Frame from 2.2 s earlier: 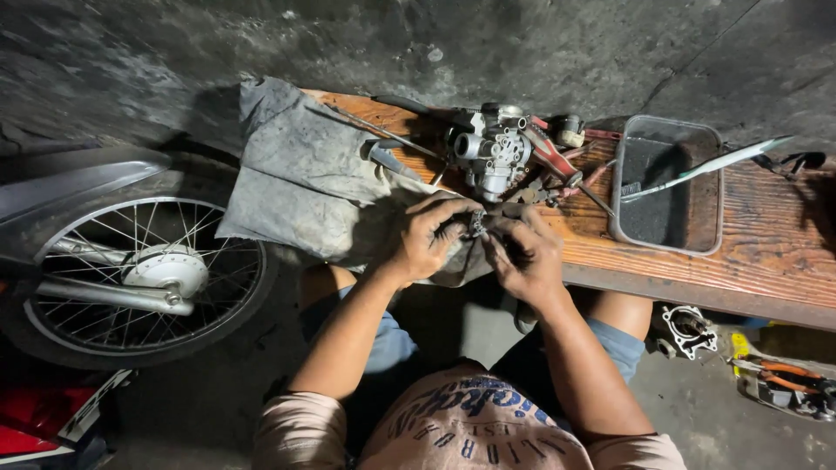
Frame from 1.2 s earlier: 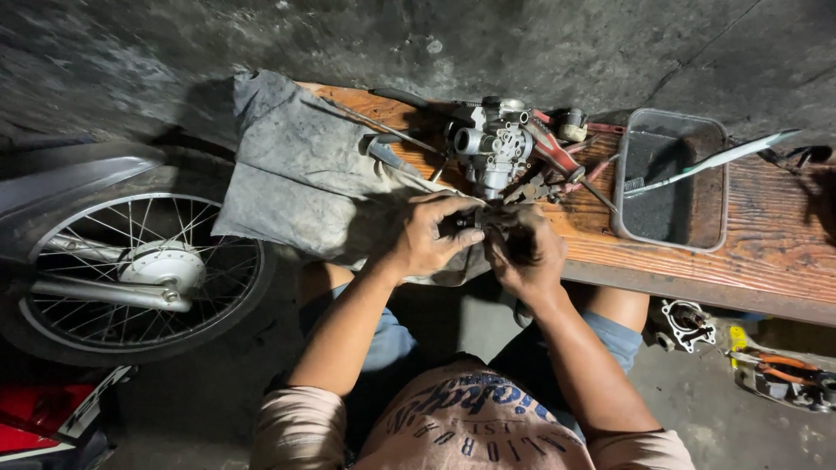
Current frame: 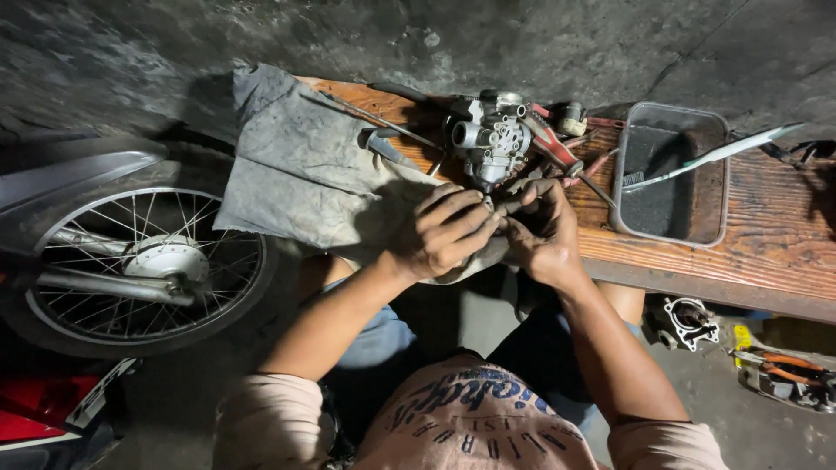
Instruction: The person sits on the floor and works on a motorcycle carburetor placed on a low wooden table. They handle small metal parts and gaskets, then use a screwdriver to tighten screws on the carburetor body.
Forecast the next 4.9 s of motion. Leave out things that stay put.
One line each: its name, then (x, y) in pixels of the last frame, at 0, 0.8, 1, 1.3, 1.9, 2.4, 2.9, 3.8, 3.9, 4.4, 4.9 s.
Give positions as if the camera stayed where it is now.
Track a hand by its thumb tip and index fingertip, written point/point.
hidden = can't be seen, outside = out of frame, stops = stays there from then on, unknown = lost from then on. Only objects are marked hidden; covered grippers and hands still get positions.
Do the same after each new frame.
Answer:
small metal carburetor cover: (486, 209) (470, 207) (468, 209) (462, 209) (493, 209) (491, 197) (469, 187) (490, 214) (494, 214) stops
left hand: (489, 226)/(494, 224) (470, 220)/(467, 192) (474, 221)/(474, 194) (471, 223)/(466, 199) (487, 208)/(491, 192) (493, 211)/(482, 185) (469, 200)/(459, 175) (494, 224)/(479, 201) (498, 227)/(487, 211) (494, 224)/(481, 204) (500, 222)/(493, 206)
right hand: (508, 218)/(531, 202) (508, 210)/(527, 198) (479, 225)/(477, 213) (488, 229)/(482, 216) (522, 215)/(510, 212) (521, 215)/(514, 207) (489, 232)/(498, 213) (506, 211)/(510, 211) (512, 205)/(514, 204) (535, 189)/(534, 189) (512, 206)/(518, 203)

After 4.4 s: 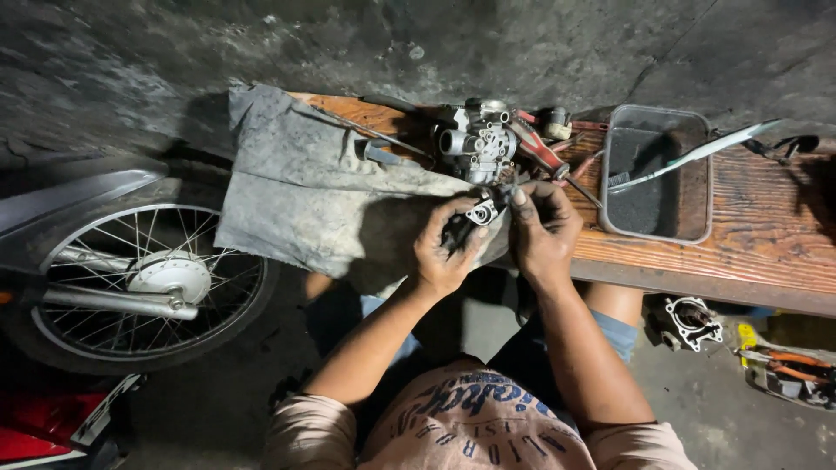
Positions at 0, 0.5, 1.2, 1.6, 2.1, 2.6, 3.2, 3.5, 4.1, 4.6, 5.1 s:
small metal carburetor cover: (482, 211) (482, 210) (485, 210) (484, 214) (476, 212) (484, 216) (476, 211) (485, 215) (449, 196) (427, 182) (450, 190)
gray cloth rag: (330, 188) (330, 188) (331, 188) (329, 187) (327, 190) (327, 189) (324, 193) (328, 192) (323, 189) (312, 181) (313, 182)
left hand: (482, 225)/(468, 206) (488, 224)/(480, 208) (484, 230)/(480, 221) (491, 229)/(479, 215) (471, 220)/(468, 194) (479, 224)/(480, 202) (476, 221)/(477, 199) (482, 226)/(480, 206) (437, 205)/(431, 185) (414, 193)/(403, 172) (440, 202)/(435, 180)
right hand: (521, 190)/(521, 190) (500, 208)/(504, 205) (501, 212)/(504, 207) (505, 198)/(508, 199) (491, 215)/(502, 203) (498, 203)/(500, 202) (480, 215)/(489, 210) (492, 201)/(501, 200) (490, 216)/(501, 219) (428, 250)/(420, 229) (499, 218)/(506, 187)

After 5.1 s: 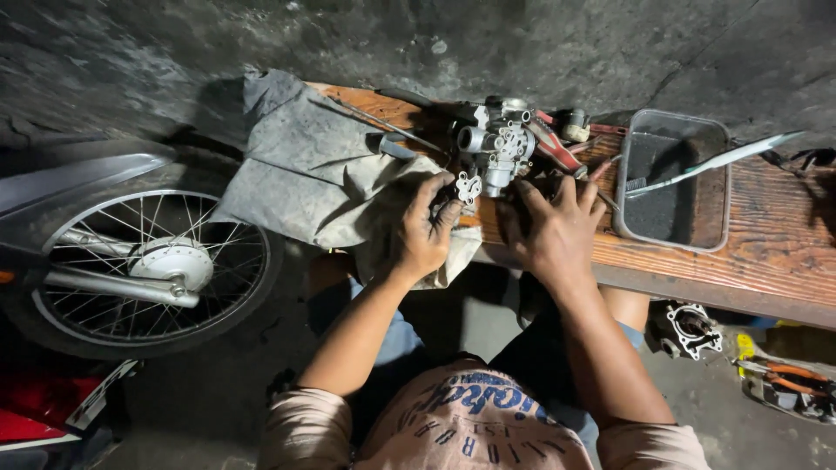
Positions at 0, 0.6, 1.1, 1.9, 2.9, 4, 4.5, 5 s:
small metal carburetor cover: (468, 188) (467, 190) (468, 192) (468, 193) (474, 195) (480, 202) stops
thin black rubber gasket: hidden hidden hidden hidden (513, 191) (499, 198) stops
left hand: (458, 199)/(453, 177) (459, 201)/(454, 181) (462, 206)/(456, 184) (459, 205)/(455, 184) (463, 206)/(459, 185) (472, 212)/(470, 190) stops
right hand: (514, 218)/(523, 188) (523, 195)/(536, 179) (513, 196)/(525, 183) (519, 199)/(532, 180) (522, 188)/(535, 179) (512, 200)/(520, 199) (506, 207)/(516, 194) (512, 202)/(521, 187)

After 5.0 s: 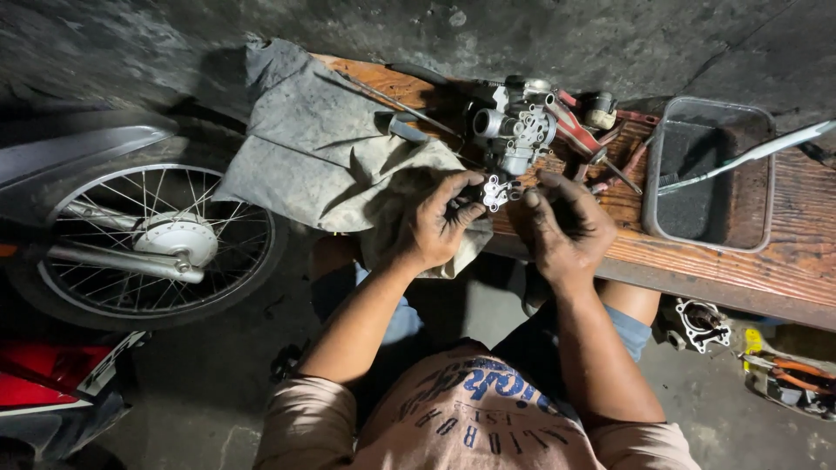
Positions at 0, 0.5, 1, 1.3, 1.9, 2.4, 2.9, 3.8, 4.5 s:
small metal carburetor cover: (495, 193) (494, 195) (496, 195) (496, 194) (492, 194) (492, 193) (491, 192) (476, 197) (476, 199)
thin black rubber gasket: (515, 192) (518, 199) (505, 192) (504, 194) (497, 194) (496, 193) (494, 192) (478, 197) (478, 198)
left hand: (489, 203)/(485, 180) (488, 204)/(486, 181) (488, 204)/(485, 181) (489, 204)/(486, 181) (485, 206)/(483, 182) (482, 205)/(482, 181) (481, 206)/(479, 180) (471, 205)/(472, 179) (474, 206)/(470, 179)
right hand: (529, 195)/(540, 179) (531, 194)/(535, 188) (512, 204)/(520, 196) (515, 200)/(521, 196) (516, 203)/(517, 202) (515, 206)/(513, 202) (502, 209)/(501, 203) (510, 202)/(512, 190) (489, 200)/(501, 175)

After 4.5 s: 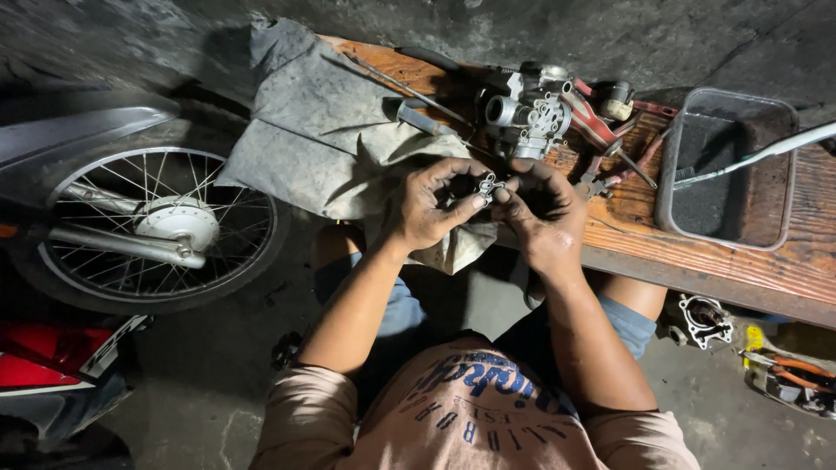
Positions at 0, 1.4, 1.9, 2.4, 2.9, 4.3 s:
small metal carburetor cover: (487, 189) (483, 180) (508, 182) (539, 187) (562, 185) (581, 188)
thin black rubber gasket: (489, 188) (485, 180) (510, 183) hidden hidden (583, 188)
left hand: (484, 196)/(481, 169) (477, 169)/(478, 158) (504, 174)/(500, 166) (542, 173)/(535, 160) (567, 213)/(569, 151) (578, 201)/(587, 184)
right hand: (500, 190)/(513, 165) (512, 194)/(522, 177) (515, 206)/(530, 191) (539, 204)/(550, 190) (575, 187)/(577, 173) (571, 208)/(598, 176)

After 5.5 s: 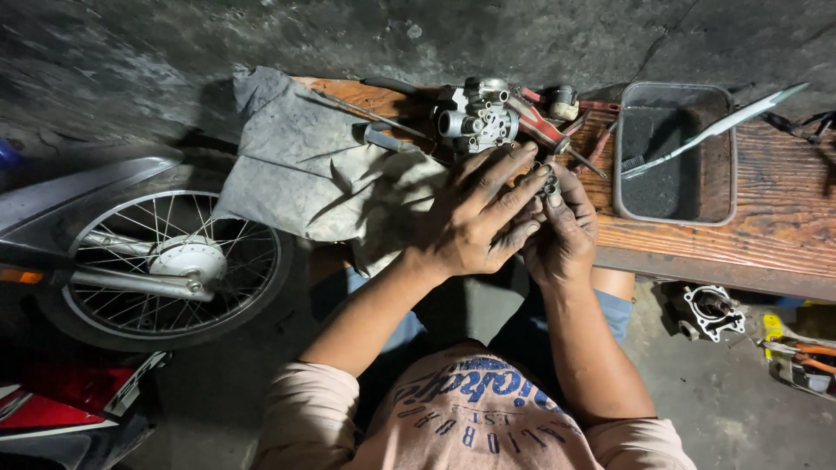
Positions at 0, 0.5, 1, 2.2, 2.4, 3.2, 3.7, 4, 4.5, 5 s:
small metal carburetor cover: (547, 184) (546, 183) (546, 181) (534, 189) (539, 178) (546, 136) (536, 142) (527, 140) (517, 139) (517, 136)
left hand: (540, 220)/(555, 174) (538, 223)/(549, 169) (531, 211)/(540, 157) (519, 218)/(531, 177) (487, 166)/(490, 127) (489, 165)/(473, 72) (496, 165)/(467, 90) (496, 165)/(470, 98) (480, 166)/(477, 101) (482, 164)/(480, 92)
right hand: (553, 201)/(551, 173) (553, 201)/(551, 174) (554, 196)/(552, 163) (543, 202)/(540, 172) (551, 196)/(549, 166) (559, 142)/(559, 124) (537, 153)/(548, 130) (526, 155)/(540, 128) (513, 148)/(524, 132) (508, 141)/(522, 129)

